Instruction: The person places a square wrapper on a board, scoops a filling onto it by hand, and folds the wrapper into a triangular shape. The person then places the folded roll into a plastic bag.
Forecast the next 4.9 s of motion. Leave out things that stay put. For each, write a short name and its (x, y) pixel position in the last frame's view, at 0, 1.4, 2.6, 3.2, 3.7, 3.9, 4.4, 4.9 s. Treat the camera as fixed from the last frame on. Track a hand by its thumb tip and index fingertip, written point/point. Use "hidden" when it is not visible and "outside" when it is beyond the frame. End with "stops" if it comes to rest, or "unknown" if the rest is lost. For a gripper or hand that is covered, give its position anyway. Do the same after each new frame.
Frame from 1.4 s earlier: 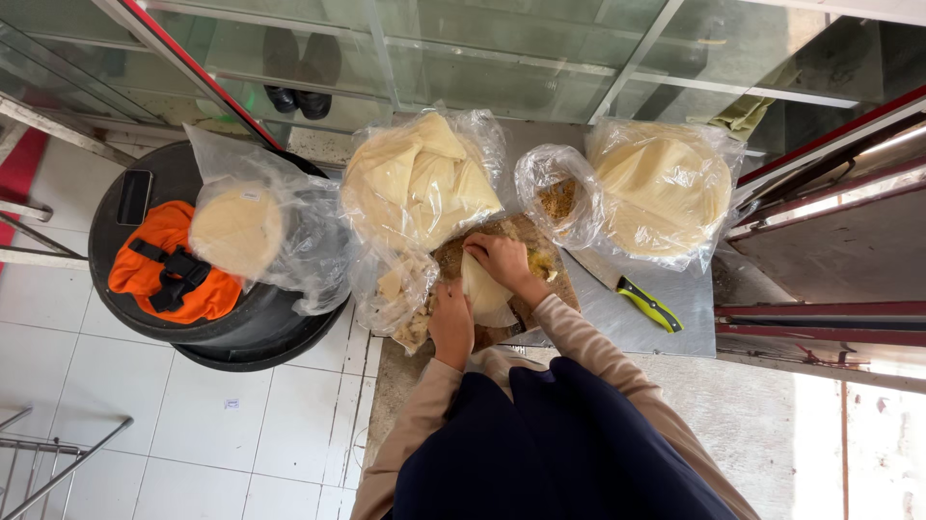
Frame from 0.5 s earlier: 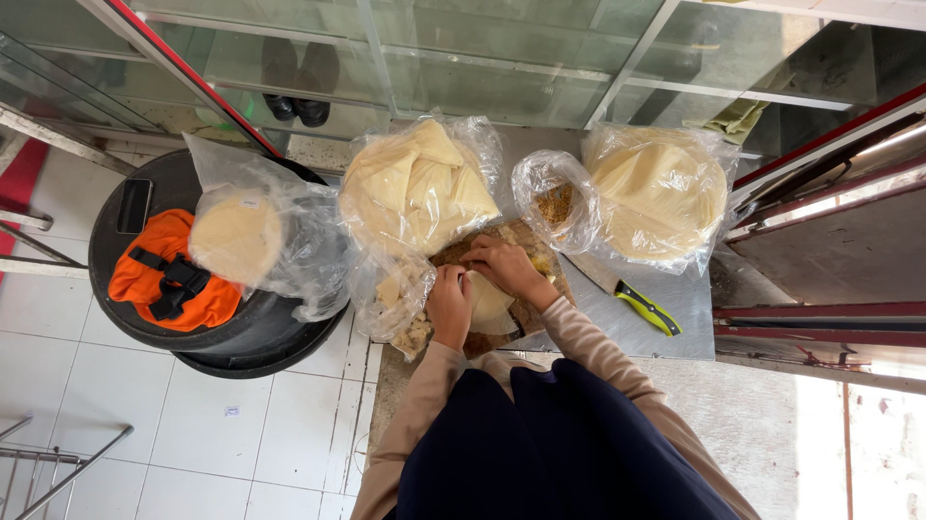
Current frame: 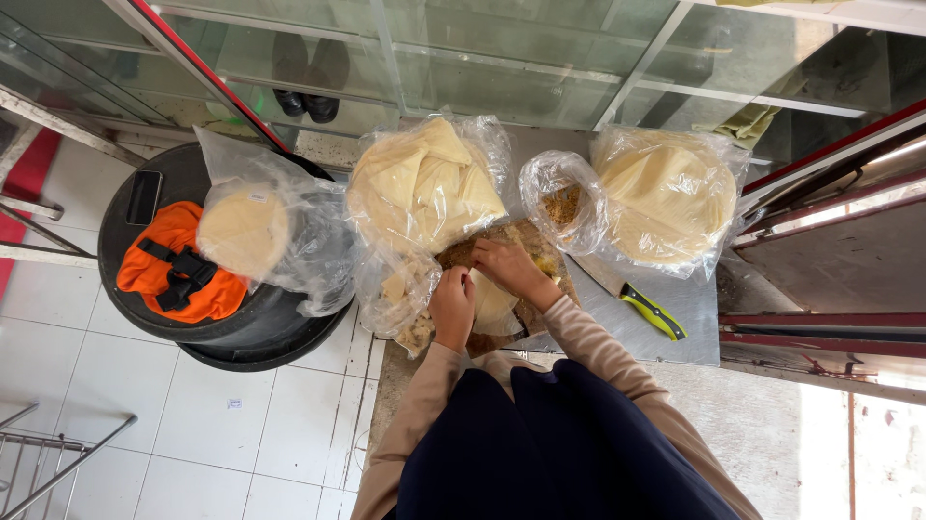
triangular pastry wrapper: (491, 298) (511, 243) hidden hidden hidden hidden hidden hidden
left hand: (467, 277)/(466, 273) (471, 282)/(465, 264) (476, 280)/(476, 265) (476, 312)/(470, 303) (472, 293)/(462, 277) (474, 283)/(465, 269) (470, 281)/(467, 269) (470, 306)/(461, 298)
right hand: (476, 266)/(476, 261) (521, 230)/(516, 216) (502, 297)/(503, 287) (481, 285)/(482, 285) (479, 285)/(478, 269) (479, 283)/(479, 274) (479, 288)/(479, 282) (467, 269)/(462, 263)

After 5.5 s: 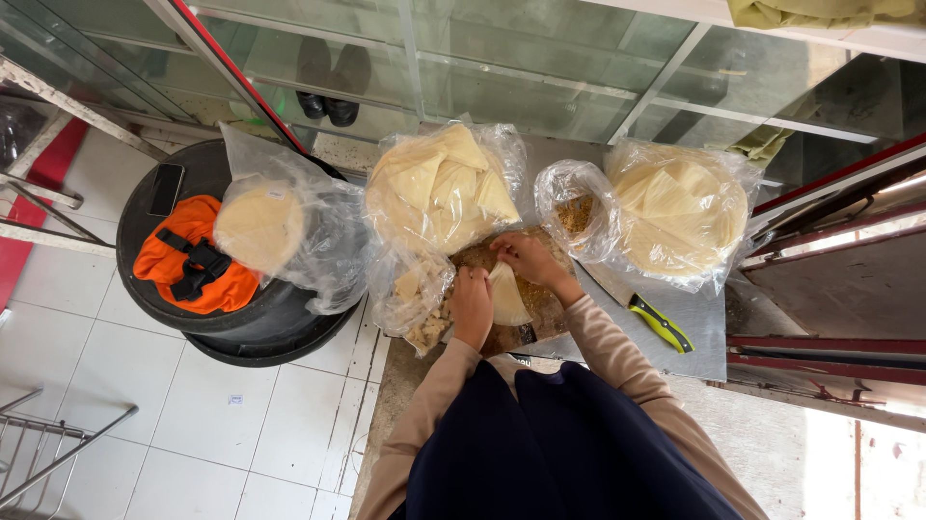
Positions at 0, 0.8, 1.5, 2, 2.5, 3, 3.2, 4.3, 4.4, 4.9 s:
left hand: (488, 281)/(485, 280) (488, 359)/(486, 360) (467, 361)/(457, 366) (520, 326)/(521, 308) (513, 324)/(508, 296) (505, 297)/(502, 275) (503, 281)/(503, 269) (497, 284)/(494, 280) (495, 300)/(490, 291) (497, 310)/(492, 290)
right hand: (499, 253)/(495, 245) (559, 272)/(556, 266) (574, 289)/(569, 282) (583, 309)/(573, 283) (583, 313)/(570, 289) (581, 312)/(571, 299) (580, 310)/(571, 300) (532, 312)/(529, 287) (532, 311)/(529, 286) (534, 307)/(516, 276)

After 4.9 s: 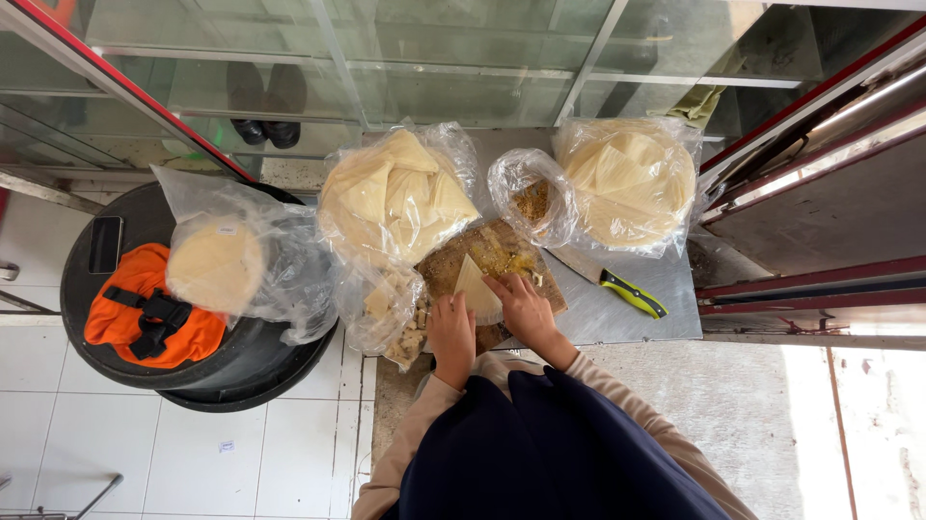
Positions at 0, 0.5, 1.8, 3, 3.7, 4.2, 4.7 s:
right hand: (508, 302)/(484, 276) (490, 304)/(474, 273) (499, 295)/(473, 265) (501, 259)/(473, 229) (499, 267)/(468, 235) (500, 277)/(477, 257) (493, 300)/(473, 274)

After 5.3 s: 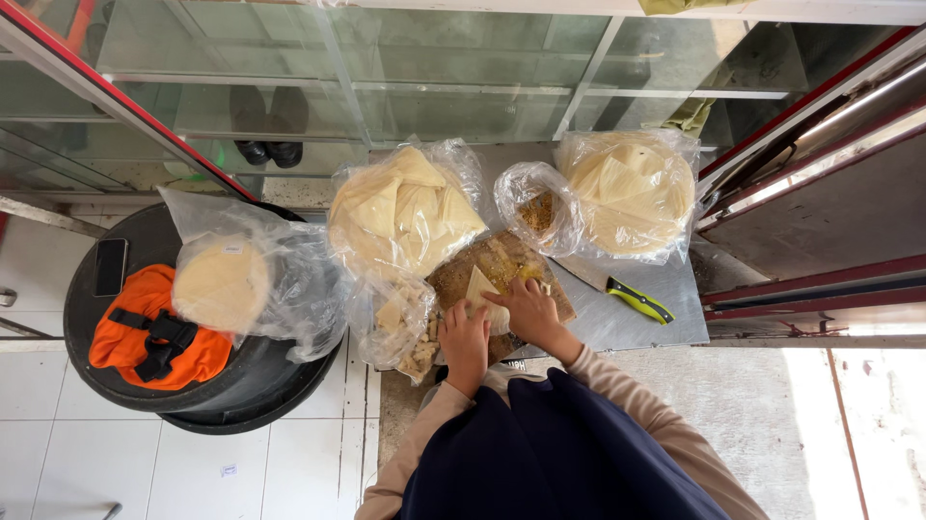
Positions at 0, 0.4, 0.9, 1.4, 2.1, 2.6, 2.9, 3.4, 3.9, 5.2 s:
right hand: (514, 311)/(483, 296) (509, 300)/(483, 287) (512, 295)/(486, 272) (509, 312)/(487, 293) (501, 299)/(475, 275) (516, 305)/(483, 289) (530, 300)/(505, 290) (522, 296)/(490, 281) (497, 289)/(497, 280) (532, 211)/(534, 206)

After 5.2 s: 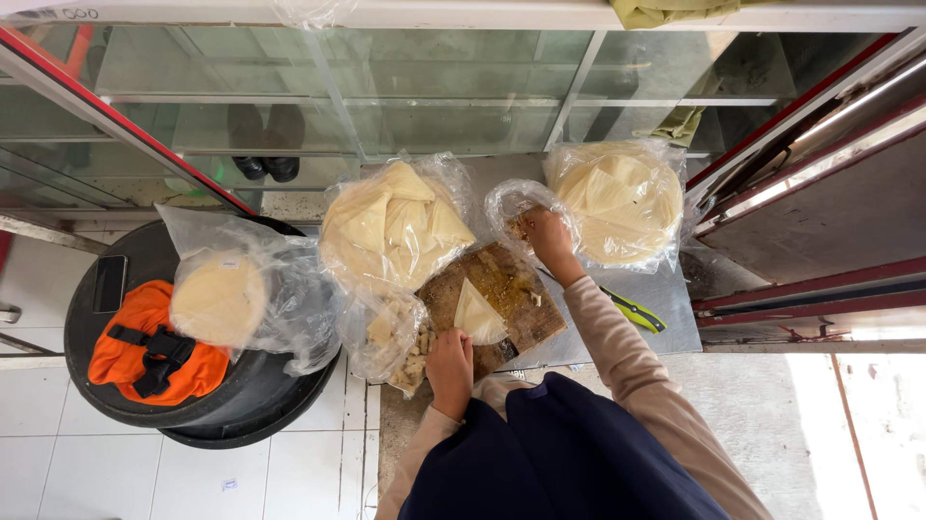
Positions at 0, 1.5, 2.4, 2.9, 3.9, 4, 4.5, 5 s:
pinch of brown filling: (524, 227) (482, 325) (485, 329) (485, 331) (481, 329) (481, 329) (481, 329) hidden
right hand: (524, 227)/(526, 222) (489, 327)/(485, 323) (491, 347)/(497, 315) (487, 353)/(489, 322) (492, 343)/(506, 333) (493, 344)/(511, 333) (491, 350)/(493, 338) (491, 353)/(494, 339)

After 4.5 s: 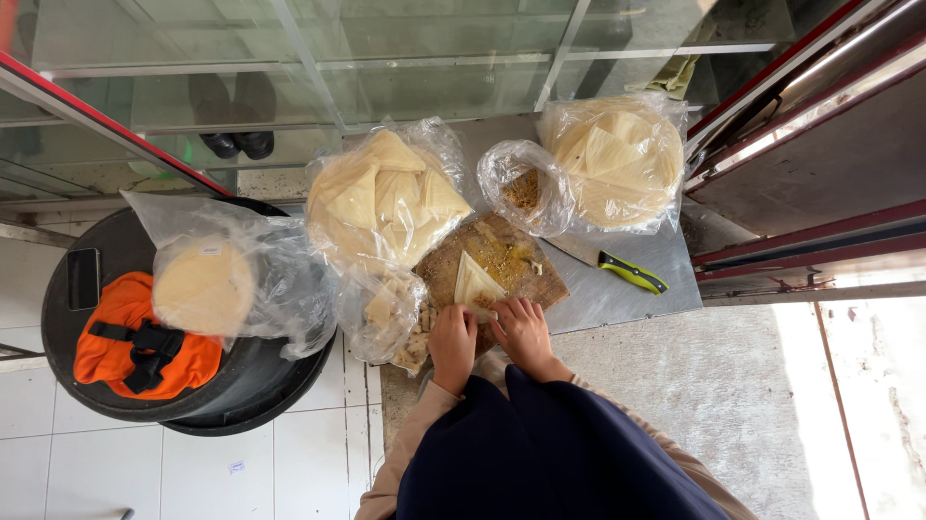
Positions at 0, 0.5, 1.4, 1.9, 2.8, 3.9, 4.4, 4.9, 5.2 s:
left hand: (475, 315)/(466, 313) (477, 319)/(469, 312) (484, 319)/(479, 310) (479, 319)/(481, 306) (479, 300)/(476, 295) (481, 295)/(480, 292) (482, 293)/(479, 288) (480, 287)/(478, 285) (482, 285)/(476, 283)
right hand: (493, 320)/(494, 307) (493, 323)/(495, 309) (495, 320)/(494, 311) (503, 318)/(493, 308) (491, 293)/(493, 288) (489, 299)/(490, 292) (485, 288)/(488, 284) stops

